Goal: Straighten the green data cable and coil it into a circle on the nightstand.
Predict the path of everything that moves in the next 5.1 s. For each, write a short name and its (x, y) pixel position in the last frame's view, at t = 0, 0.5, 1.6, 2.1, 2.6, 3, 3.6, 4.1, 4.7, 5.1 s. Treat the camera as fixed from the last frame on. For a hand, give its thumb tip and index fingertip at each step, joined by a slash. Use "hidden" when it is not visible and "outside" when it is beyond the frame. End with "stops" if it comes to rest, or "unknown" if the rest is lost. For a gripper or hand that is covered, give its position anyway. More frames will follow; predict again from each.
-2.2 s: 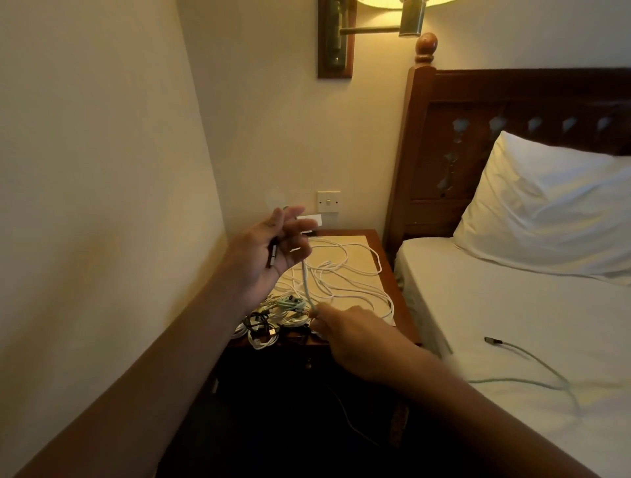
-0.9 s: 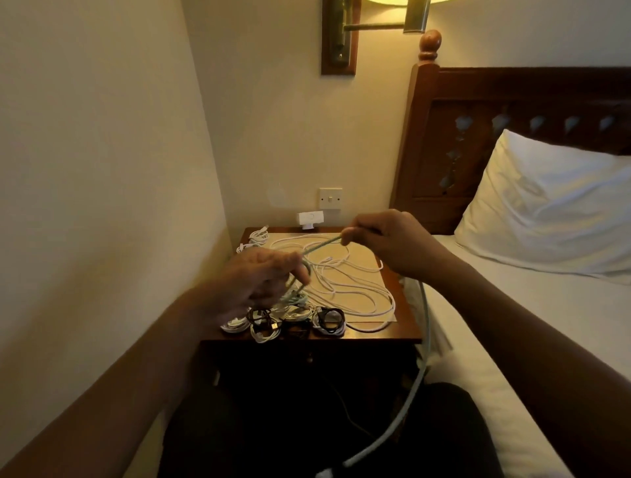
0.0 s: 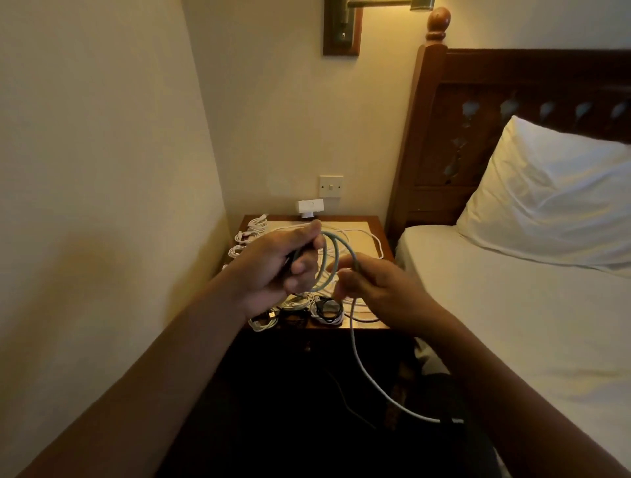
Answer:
green data cable: (333, 258) (300, 280) (303, 272) (296, 288) (320, 293) (298, 304) (296, 308) (265, 305) (309, 312) (314, 322)
left hand: (316, 225)/(319, 248) (305, 273)/(314, 292) (274, 253)/(286, 263) (301, 278)/(311, 289) (300, 270)/(311, 284) (294, 283)/(303, 295) (291, 292)/(300, 285) (262, 284)/(270, 290) (298, 303)/(307, 295) (303, 318)/(317, 313)
right hand: (340, 273)/(331, 272) (303, 306)/(305, 320) (339, 303)/(339, 311) (321, 312)/(301, 327) (329, 285)/(317, 283) (321, 298)/(314, 297) (315, 305)/(294, 304) (330, 317)/(317, 322) (333, 320)/(329, 315) (324, 332)/(307, 327)

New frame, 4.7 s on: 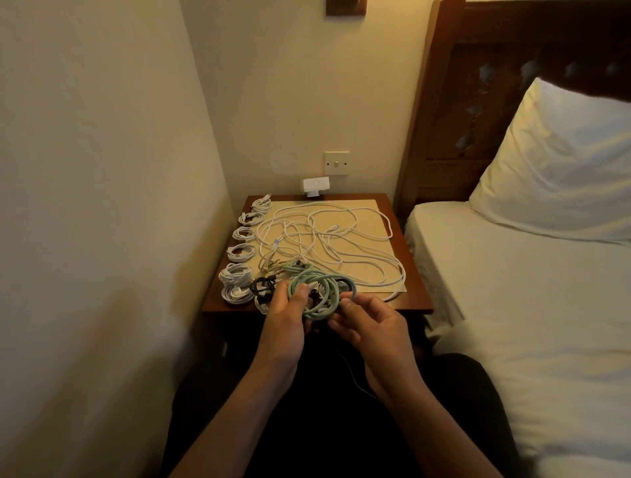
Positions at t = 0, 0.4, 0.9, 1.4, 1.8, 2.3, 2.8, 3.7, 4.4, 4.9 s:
green data cable: (317, 294) (323, 303) (324, 315) (313, 316) (333, 317) (329, 322) (333, 335) (323, 317) (317, 301) (329, 305)
left hand: (306, 285)/(315, 276) (312, 301)/(326, 295) (316, 309)/(329, 306) (311, 324)/(316, 296) (324, 316)/(325, 309) (305, 309)/(325, 309) (320, 337)/(334, 341) (311, 308)/(336, 309) (320, 311)/(320, 305) (312, 306)/(333, 315)
right hand: (344, 302)/(339, 297) (334, 314)/(316, 309) (335, 318)/(332, 311) (325, 328)/(317, 323) (340, 326)/(343, 314) (343, 335)/(341, 317) (351, 337)/(346, 317) (342, 336)/(337, 307) (337, 310)/(333, 294) (351, 320)/(341, 300)

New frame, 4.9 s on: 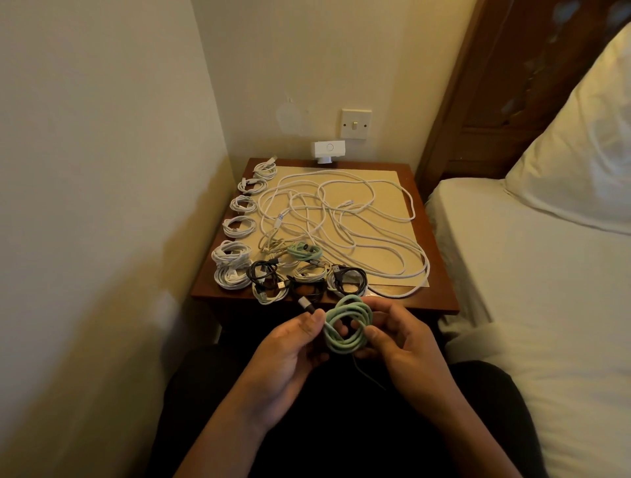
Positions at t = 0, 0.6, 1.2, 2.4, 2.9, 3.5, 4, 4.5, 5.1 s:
green data cable: (346, 324) (339, 334) (351, 276) stops
beige coiled cable: (273, 247) (273, 247) (273, 247) (323, 222) (309, 252) (315, 247) (316, 253) (314, 272) (310, 281)
left hand: (322, 313)/(346, 325) (324, 305)/(337, 323) (266, 225)/(271, 222) (303, 219)/(312, 215) (298, 233)/(308, 230) (305, 232)/(310, 233) (311, 255)/(309, 230) (308, 268)/(317, 248) (299, 274)/(314, 260)
right hand: (367, 329)/(357, 304) (350, 332)/(340, 296) (356, 265)/(361, 246) (346, 202)/(330, 202) (329, 230)/(312, 216) (320, 240)/(328, 216) (318, 241)/(324, 254) (319, 258)/(327, 250) (319, 284)/(327, 261)

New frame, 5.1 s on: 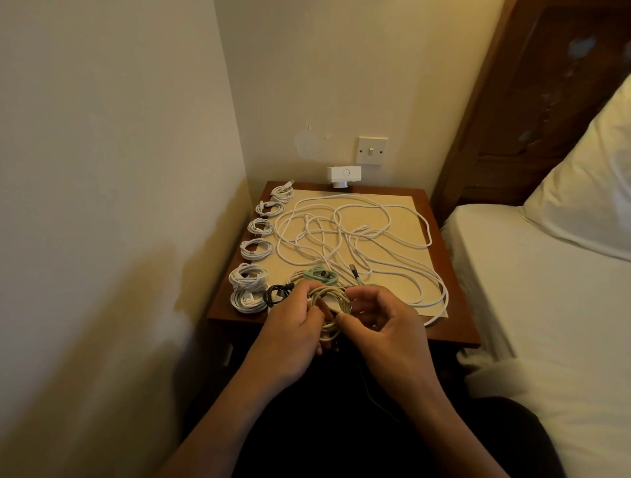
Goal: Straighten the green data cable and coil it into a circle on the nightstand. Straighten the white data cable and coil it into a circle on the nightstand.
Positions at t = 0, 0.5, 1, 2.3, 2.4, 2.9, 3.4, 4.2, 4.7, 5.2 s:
beige coiled cable: (329, 310) (323, 298) (293, 269) (288, 269) stops
long white data cable: (355, 236) (355, 236) (355, 236) (490, 117) (516, 103) outside outside (606, 199) (628, 292) (593, 349)
white data cable: hidden hidden hidden (393, 235) (415, 231) (426, 308) stops
left hand: (317, 302)/(333, 290) (301, 293)/(309, 273) (250, 235)/(262, 229) (344, 170)/(351, 167) (378, 145)/(378, 137) (528, 46)/(519, 44) (523, 137)/(544, 107) (564, 120)/(586, 114) (533, 333)/(575, 323) (568, 326)/(577, 341)
right hand: (338, 314)/(346, 291) (332, 297)/(336, 278) (298, 255)/(297, 256) (515, 38)/(516, 29) (545, 9)/outside outside outside (528, 310)/(516, 281) outside outside

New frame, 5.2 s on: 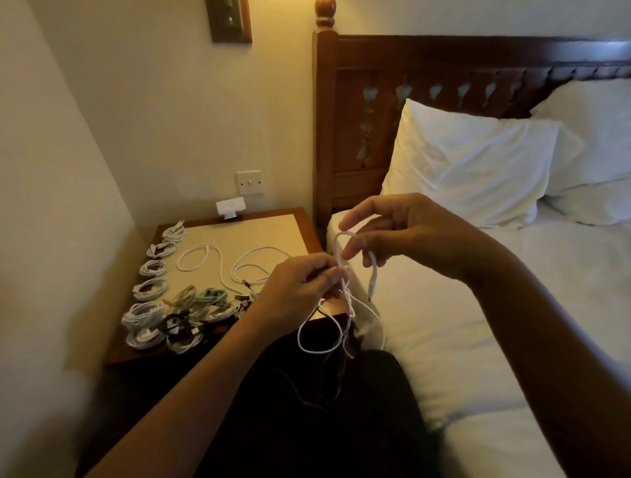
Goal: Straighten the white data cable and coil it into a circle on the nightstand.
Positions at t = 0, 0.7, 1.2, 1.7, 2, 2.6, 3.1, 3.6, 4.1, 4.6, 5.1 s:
long white data cable: (345, 276) (271, 242) (276, 239) (223, 222) (206, 246) (242, 253) (184, 335) (175, 301) (201, 309) (212, 259) (234, 298)
left hand: (338, 268)/(347, 277) (136, 176)/(138, 191) (234, 163)/(257, 166) (79, 180)/(75, 221) outside (201, 275)/(213, 304) (188, 279)/(193, 250) (130, 291)/(175, 271) (146, 343)/(154, 358) (22, 229)/(49, 224) (220, 275)/(248, 287)
right hand: (356, 238)/(344, 229) (369, 270)/(371, 281) (256, 255)/(246, 231) (330, 227)/(332, 251) (368, 293)/(371, 316) (271, 232)/(258, 246) (174, 405)/(185, 416) (221, 350)/(204, 363) (264, 257)/(272, 281) (412, 277)/(416, 305) (300, 303)/(298, 259)

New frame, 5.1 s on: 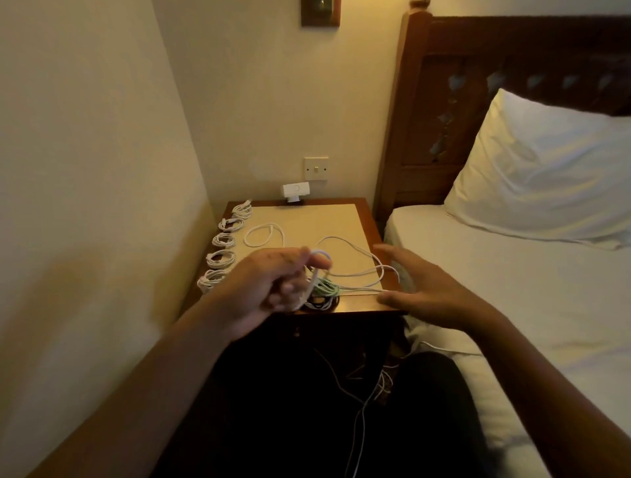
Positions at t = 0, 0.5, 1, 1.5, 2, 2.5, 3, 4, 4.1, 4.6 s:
long white data cable: (315, 276) (273, 273) (287, 284) (292, 308) (247, 246) (276, 264) (267, 278) (161, 128) (179, 126) (309, 182)
left hand: (306, 252)/(328, 267) (271, 249)/(281, 234) (268, 260)/(297, 258) (283, 296)/(299, 331) (217, 220)/(240, 243) (271, 232)/(293, 232) (254, 256)/(284, 271) (91, 63)/(125, 83) (110, 63)/(144, 79) (299, 141)/(333, 152)
right hand: (371, 291)/(371, 247) (278, 371)/(277, 382) (304, 324)/(300, 337) (324, 268)/(328, 276) (395, 324)/(399, 338) (275, 363)/(268, 369) (328, 286)/(316, 297) (442, 265)/(444, 272) (463, 295)/(466, 302) (318, 242)/(301, 232)

